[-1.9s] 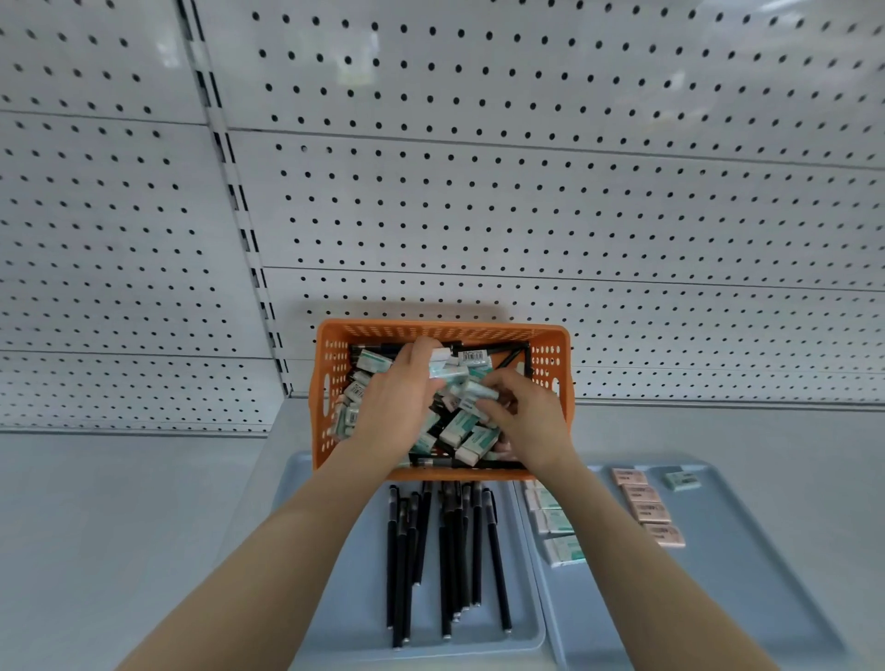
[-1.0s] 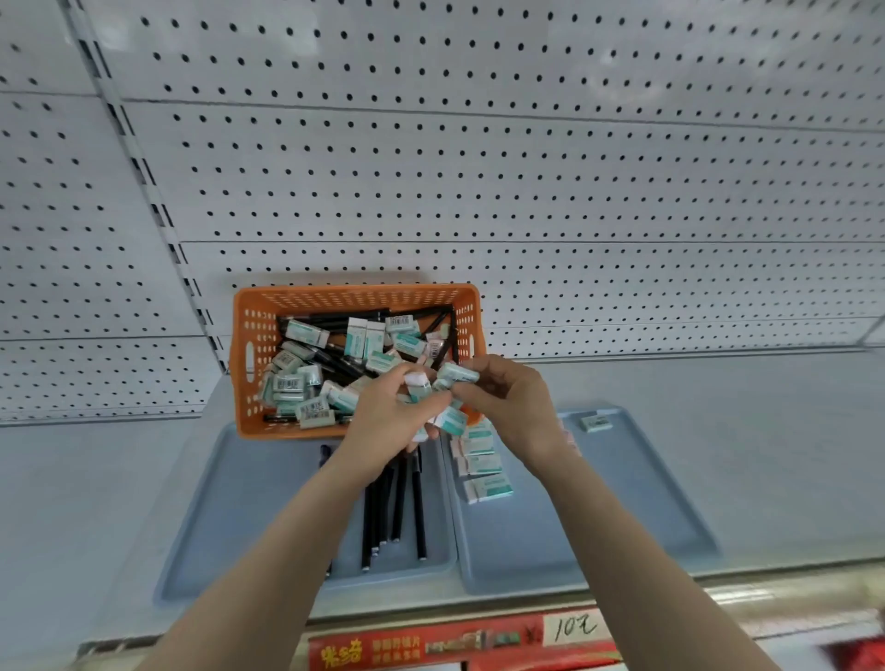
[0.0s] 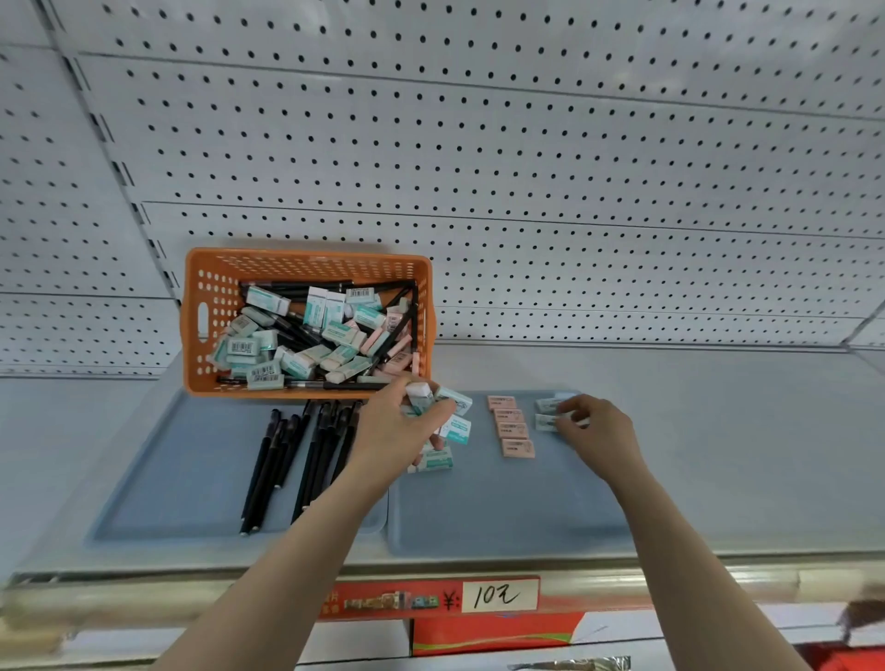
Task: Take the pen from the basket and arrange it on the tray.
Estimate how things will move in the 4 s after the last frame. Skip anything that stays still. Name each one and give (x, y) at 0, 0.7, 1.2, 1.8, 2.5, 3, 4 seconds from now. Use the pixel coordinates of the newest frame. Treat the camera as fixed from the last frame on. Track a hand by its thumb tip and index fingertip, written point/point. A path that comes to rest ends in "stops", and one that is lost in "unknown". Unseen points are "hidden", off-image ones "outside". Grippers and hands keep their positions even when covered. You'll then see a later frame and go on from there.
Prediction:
handful of green-and-white erasers: (425, 403) (422, 410) (432, 411) (432, 421) (451, 439) (445, 432) hidden
small green eraser: (455, 401) (454, 409) (466, 410) (561, 423) (559, 442) (559, 439) (559, 432)
large green-and-white eraser: (455, 430) (454, 439) (468, 439) (476, 435) (494, 449) (486, 447) (424, 481)
left hand: (450, 402)/(442, 395) (449, 411)/(441, 404) (461, 410)/(452, 408) (460, 423)/(449, 421) (478, 442)/(470, 435) (472, 435)/(465, 433) (354, 440)/(359, 437)
right hand: (559, 420)/(559, 414) (544, 420)/(550, 398) (483, 400)/(472, 392) (576, 417)/(571, 416) (569, 450)/(570, 439) (528, 405)/(522, 409) (426, 490)/(431, 471)

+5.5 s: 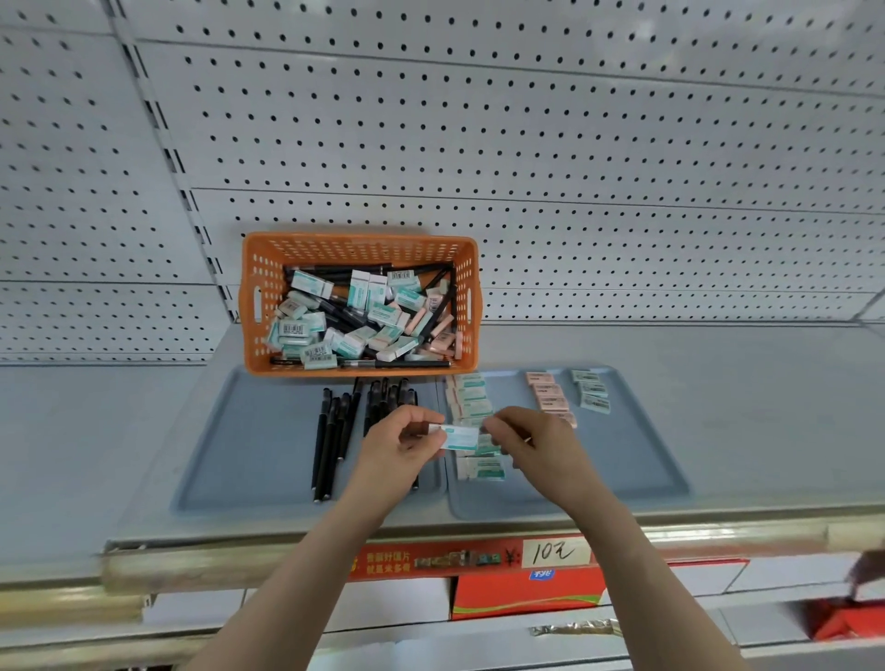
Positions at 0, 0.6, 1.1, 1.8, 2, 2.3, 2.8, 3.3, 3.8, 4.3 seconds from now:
large green-and-white eraser: (456, 437) (483, 491) stops
handful of green-and-white erasers: hidden hidden hidden hidden hidden (348, 307) (384, 290) (392, 300) (378, 283) (384, 353)
large green-and-white eraser: hidden hidden hidden hidden hidden hidden hidden (411, 300) (457, 299) (464, 393)
left hand: (440, 434)/(444, 424) (448, 453)/(460, 445) (362, 401)/(372, 372) (354, 350)/(353, 310) (357, 344)/(353, 309) (353, 313)/(346, 296) (393, 306)/(360, 268) (401, 314)/(386, 282) (386, 290)/(367, 267) (406, 351)/(389, 341)
right hand: (485, 427)/(486, 438) (491, 500)/(494, 480) (446, 357)/(430, 338) (374, 337)/(381, 298) (379, 320)/(382, 308) (381, 331)/(378, 305) (417, 306)/(421, 305) (414, 303)/(421, 300) (474, 302)/(467, 288) (477, 398)/(470, 391)

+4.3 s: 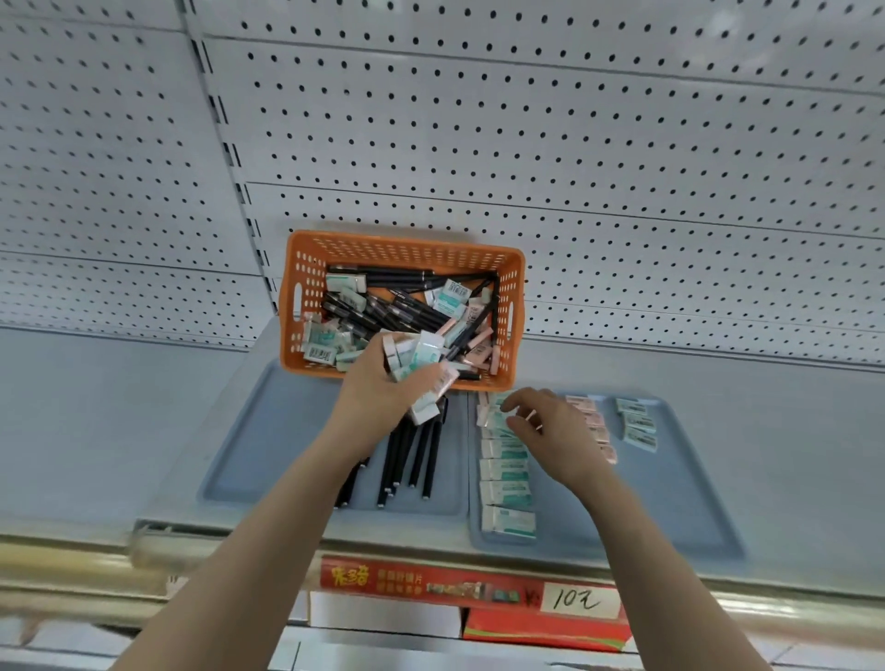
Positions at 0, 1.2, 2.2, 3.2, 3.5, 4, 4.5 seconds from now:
handful of green-and-white erasers: (416, 365) (456, 426) (384, 434) (487, 435) (499, 438) (508, 454) (433, 449)
small pink eraser: (445, 378) (436, 488) (436, 485) (605, 490) (606, 488) (616, 488) (616, 488)
large green-and-white eraser: hidden hidden (394, 416) (501, 418) (512, 423) (526, 438) (504, 449)
left hand: (439, 365)/(423, 352) (489, 432)/(484, 397) (394, 428)/(390, 405) (500, 429)/(506, 405) (511, 432)/(516, 407) (521, 448)/(525, 428) (437, 419)/(439, 428)
right hand: (510, 419)/(503, 411) (475, 418)/(480, 415) (440, 478)/(443, 458) (632, 464)/(642, 477) (604, 496)/(602, 477) (586, 445)/(581, 441) (519, 462)/(508, 443)

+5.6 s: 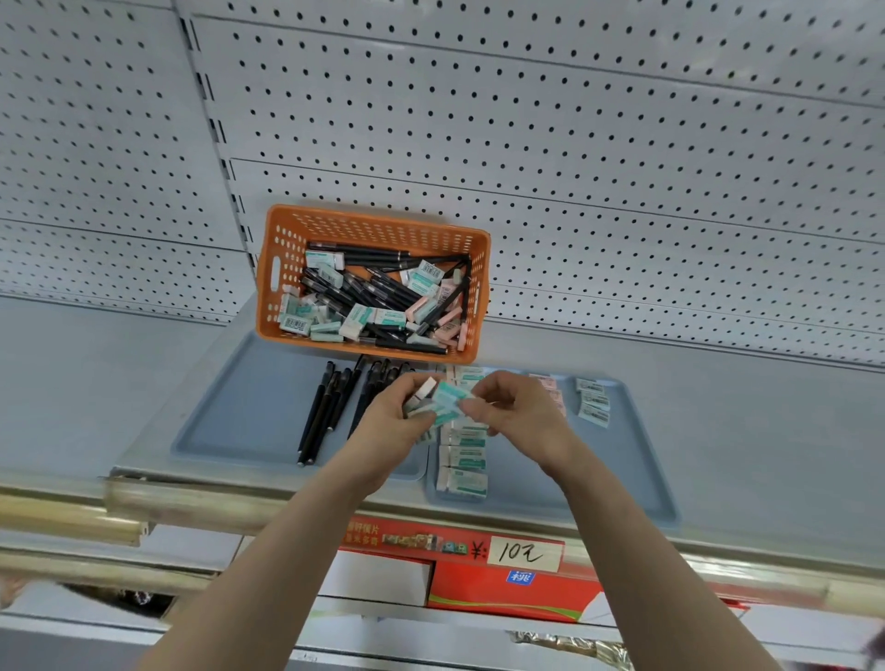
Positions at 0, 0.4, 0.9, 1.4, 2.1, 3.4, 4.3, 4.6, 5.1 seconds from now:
handful of green-and-white erasers: (423, 403) (387, 398) (385, 396) (403, 398) (444, 416) hidden hidden hidden hidden
large green-and-white eraser: (454, 401) (461, 420) (467, 433) (464, 438) hidden hidden hidden hidden hidden
large green-and-white eraser: hidden (408, 394) (423, 399) (473, 397) hidden hidden hidden hidden hidden
small green eraser: hidden hidden hidden hidden hidden (486, 402) (603, 419) (601, 415) hidden
left hand: (432, 416)/(443, 384) (397, 394)/(397, 388) (407, 406)/(402, 391) (407, 394)/(419, 401) (441, 420)/(447, 409) (460, 397)/(471, 378) (553, 430)/(557, 412) (546, 415)/(554, 389) (337, 324)/(332, 299)
right hand: (463, 401)/(471, 404) (464, 431)/(459, 412) (461, 440)/(454, 427) (489, 401)/(485, 389) (463, 417)/(468, 413) (505, 406)/(501, 400) (599, 428)/(591, 409) (594, 398)/(583, 386) (426, 313)/(404, 300)

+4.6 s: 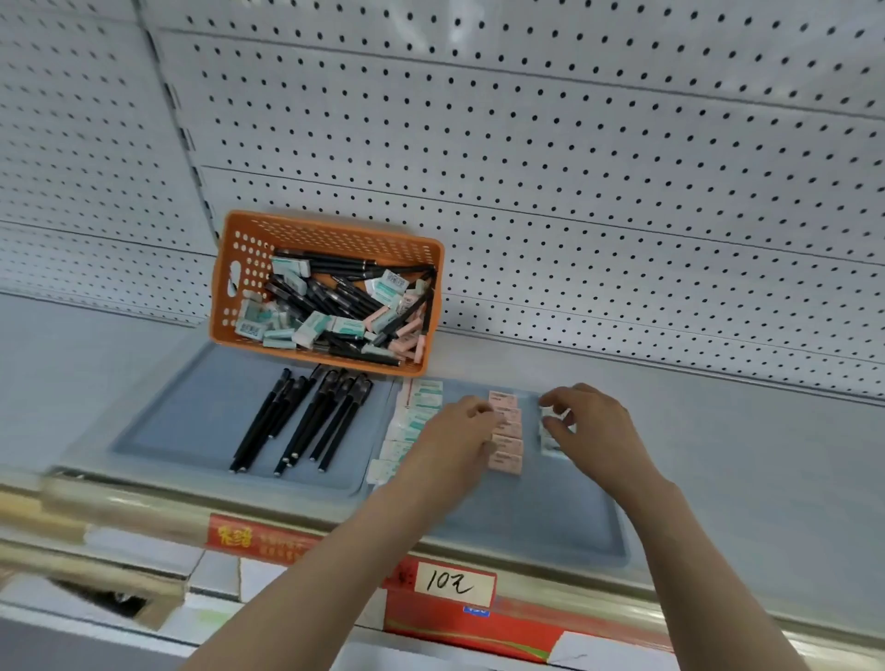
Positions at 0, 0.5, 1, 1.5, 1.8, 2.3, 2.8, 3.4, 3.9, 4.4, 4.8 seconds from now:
large green-and-white eraser: hidden hidden hidden hidden (358, 287) (376, 285) (399, 293) (511, 381) (454, 414) stops
large green-and-white eraser: hidden hidden hidden hidden hidden (345, 325) (360, 295) (433, 344) (401, 370) (416, 377) (465, 416)
handful of small green erasers: hidden hidden hidden hidden hidden hidden hidden (408, 361) (371, 388) (385, 391) (374, 375)
left hand: (490, 434)/(504, 407) (289, 331)/(288, 305) (299, 319)/(304, 301) (300, 330)/(310, 306) (329, 308)/(317, 286) (335, 308)/(327, 297) (358, 300)/(343, 294) (439, 354)/(433, 351) (397, 386)/(398, 380) (409, 389)/(416, 379) (401, 363)/(395, 367)
right hand: (548, 419)/(539, 406) (376, 322)/(357, 308) (351, 319)/(360, 305) (352, 316)/(357, 305) (357, 294)/(361, 277) (378, 296)/(383, 276) (402, 303)/(401, 285) (515, 386)/(510, 369) (450, 407)/(452, 399) (462, 377)/(457, 372) (474, 399)/(472, 394)

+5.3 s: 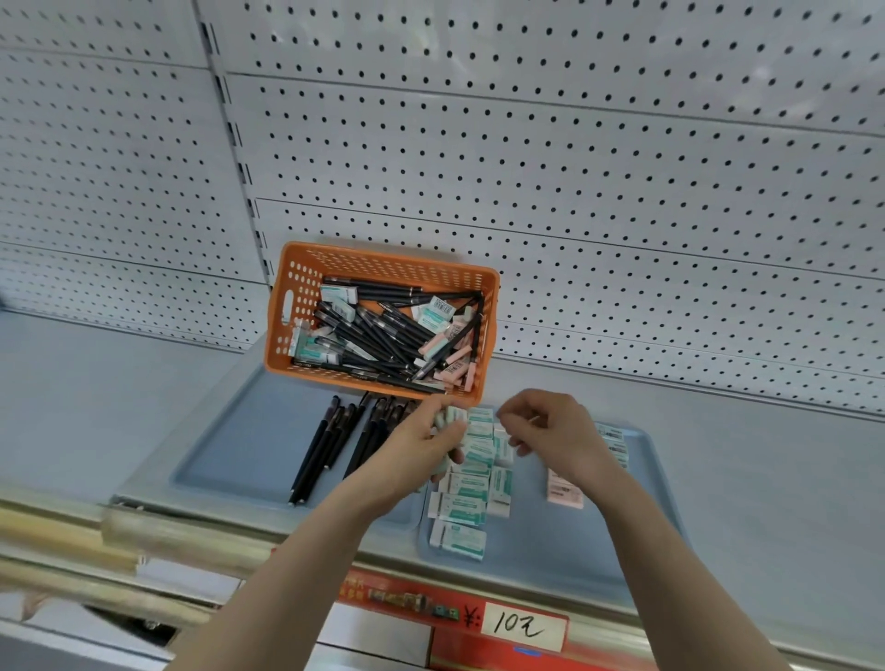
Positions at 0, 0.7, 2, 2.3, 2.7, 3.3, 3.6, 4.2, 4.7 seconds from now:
handful of small green erasers: (452, 419) (490, 421) (561, 460) hidden hidden hidden (453, 479) (565, 457) (571, 406)
small green eraser: hidden (559, 418) (619, 498) stops
small green eraser: hidden hidden (567, 456) (636, 432) (621, 462) hidden hidden hidden hidden
small green eraser: hidden hidden hidden hidden hidden (519, 426) (566, 420) (628, 432) (616, 435)
left hand: (460, 426)/(471, 411) (493, 425)/(497, 400) (557, 458)/(567, 432) (510, 415)/(527, 440) (496, 431)/(517, 423) (442, 395)/(468, 413) (444, 396)/(462, 412) (561, 449)/(566, 429) (567, 419)/(563, 394)
right hand: (506, 417)/(500, 420) (574, 416)/(569, 399) (577, 453)/(571, 446) (634, 433)/(624, 429) (623, 465)/(614, 456) (528, 436)/(527, 425) (579, 430)/(572, 414) (635, 449)/(638, 433) (628, 437)/(625, 432)

